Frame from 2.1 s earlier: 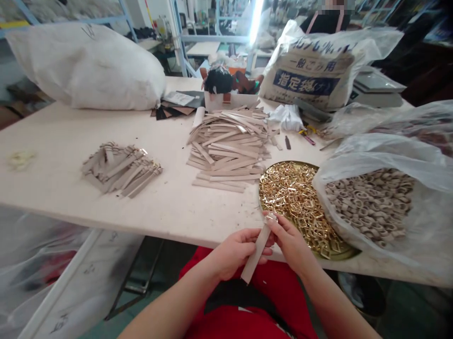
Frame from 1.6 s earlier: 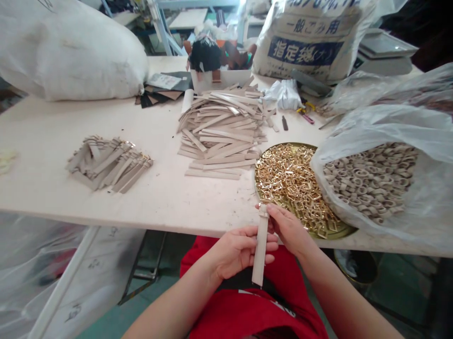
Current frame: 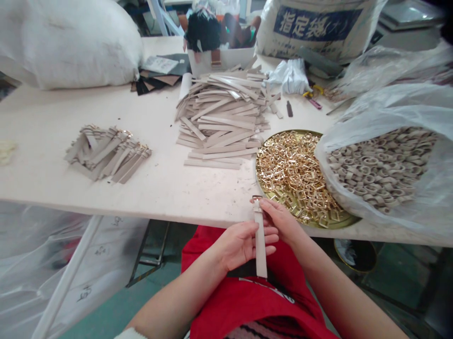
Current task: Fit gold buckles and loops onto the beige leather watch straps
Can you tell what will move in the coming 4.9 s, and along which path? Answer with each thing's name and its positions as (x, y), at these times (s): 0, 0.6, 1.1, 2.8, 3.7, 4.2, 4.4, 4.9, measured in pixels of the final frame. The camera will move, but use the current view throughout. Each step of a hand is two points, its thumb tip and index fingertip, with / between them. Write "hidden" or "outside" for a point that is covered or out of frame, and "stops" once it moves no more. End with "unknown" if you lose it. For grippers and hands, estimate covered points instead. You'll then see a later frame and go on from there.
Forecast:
beige leather watch strap: (260, 241) (243, 239) (238, 236) (244, 220) hidden hidden hidden (251, 201)
gold buckle: (257, 200) (263, 205) (252, 208) (256, 210) hidden hidden hidden (259, 197)
small beige leather loop: (258, 210) (256, 218) (249, 216) (252, 214) hidden hidden hidden hidden
left hand: (261, 226)/(269, 226) (254, 220)/(258, 230) (248, 218)/(252, 228) (249, 221)/(244, 229) unknown
right hand: (260, 202)/(252, 204) (263, 216)/(255, 209) (257, 214)/(257, 217) (260, 220)/(251, 215) unknown

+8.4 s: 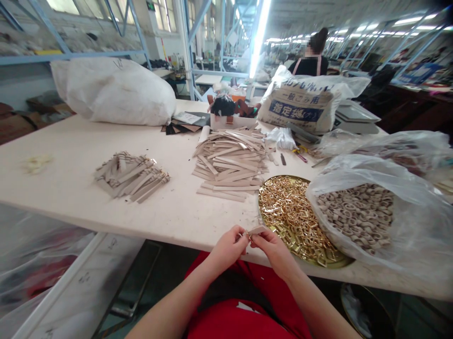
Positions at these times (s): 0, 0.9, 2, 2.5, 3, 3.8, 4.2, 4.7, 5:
beige leather watch strap: (246, 236) (249, 235) (251, 239) (251, 244) (248, 251) (247, 260) (248, 267) (249, 266) (255, 254)
gold buckle: (248, 236) hidden hidden hidden hidden (259, 242) (258, 241) (260, 244) (259, 246)
left hand: (249, 236)/(248, 241) (252, 237)/(248, 239) (254, 244)/(248, 233) (256, 243)/(254, 256) (256, 243)/(254, 248) (253, 242)/(261, 255) (257, 264)/(265, 265) (256, 266)/(263, 266) (256, 263)/(257, 271)
right hand: (252, 236)/(250, 236) (252, 233)/(250, 227) (254, 233)/(257, 242) (255, 242)/(253, 247) (257, 240)/(260, 247) (265, 236)/(268, 246) (261, 239)/(262, 246) (262, 239)/(255, 238) (261, 243)/(253, 245)

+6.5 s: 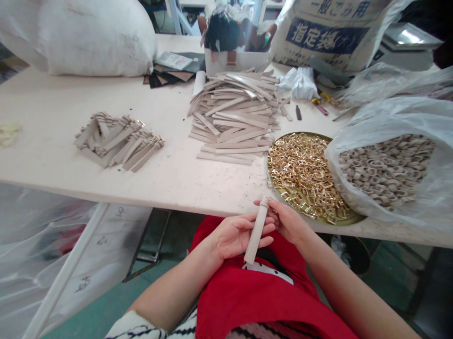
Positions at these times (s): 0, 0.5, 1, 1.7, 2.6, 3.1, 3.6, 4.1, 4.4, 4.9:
beige leather watch strap: (256, 232) (255, 235) (245, 218) (259, 201) (254, 223) (258, 224) (260, 221) (271, 213) (263, 211) (271, 211)
gold buckle: (271, 212) (275, 210) (278, 209) (275, 200) (285, 202) (270, 213) (268, 213) hidden hidden hidden
left hand: (256, 228)/(270, 214) (263, 227)/(263, 210) (260, 200)/(260, 205) (266, 200)/(263, 210) (267, 215)/(264, 224) (276, 216)/(272, 222) (271, 215)/(265, 219) (276, 213)/(264, 215) (277, 208)/(269, 212) (284, 211)/(272, 216)
right hand: (266, 200)/(257, 204) (264, 204)/(263, 209) (277, 196)/(270, 199) (278, 202)/(270, 194) (289, 204)/(281, 193) (274, 212)/(266, 202) (275, 209)/(268, 209) (276, 213)/(272, 214) (311, 200)/(304, 198) (362, 187)/(363, 186)

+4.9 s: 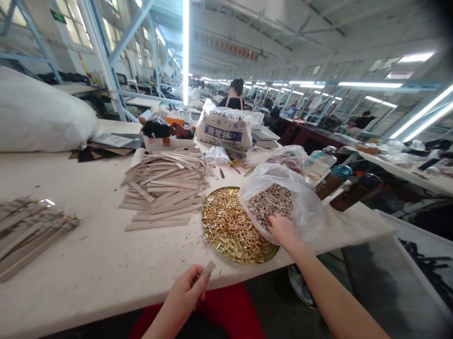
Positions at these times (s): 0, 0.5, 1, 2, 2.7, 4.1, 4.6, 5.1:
beige leather watch strap: (202, 277) (206, 280) (201, 276) (196, 285) (196, 293) (198, 299) (198, 300) (191, 287)
gold buckle: hidden hidden hidden (209, 277) (222, 277) (224, 284) (221, 288) (207, 271)
small beige leather loop: hidden (263, 223) (218, 261) (204, 280) (208, 285) (211, 292) (209, 294) (203, 281)
left hand: (211, 272)/(207, 282) (218, 270)/(214, 282) (215, 272)/(214, 284) (209, 280)/(205, 281) (212, 293)/(210, 285) (208, 297)/(206, 314) (213, 296)/(210, 309) (198, 282)/(196, 292)
right hand: (269, 226)/(270, 225) (263, 226)/(262, 224) (220, 261)/(221, 259) (213, 282)/(212, 281) (213, 280)/(213, 281) (216, 284)/(216, 286) (215, 286)/(212, 289) (208, 272)/(202, 267)

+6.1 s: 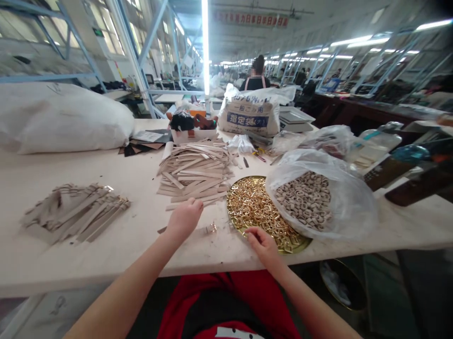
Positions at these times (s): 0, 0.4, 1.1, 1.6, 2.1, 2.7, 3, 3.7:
long beige leather watch strap: (202, 202) (230, 269) (239, 280) (240, 275) (213, 237) (209, 245) (211, 251) (234, 271)
small beige leather loop: hidden hidden (301, 208) (259, 242) (249, 253) (250, 246) (248, 250) (242, 257)
left hand: (201, 209)/(200, 211) (247, 247)/(244, 245) (246, 260)/(248, 247) (244, 251)/(240, 241) (211, 229)/(204, 228) (232, 246)/(233, 251) (235, 252)/(233, 253) (244, 257)/(242, 242)
right hand: (248, 236)/(245, 235) (295, 208)/(295, 204) (301, 210)/(298, 206) (257, 239)/(259, 244) (252, 253)/(251, 247) (251, 247)/(250, 241) (249, 249)/(247, 242) (243, 256)/(239, 256)

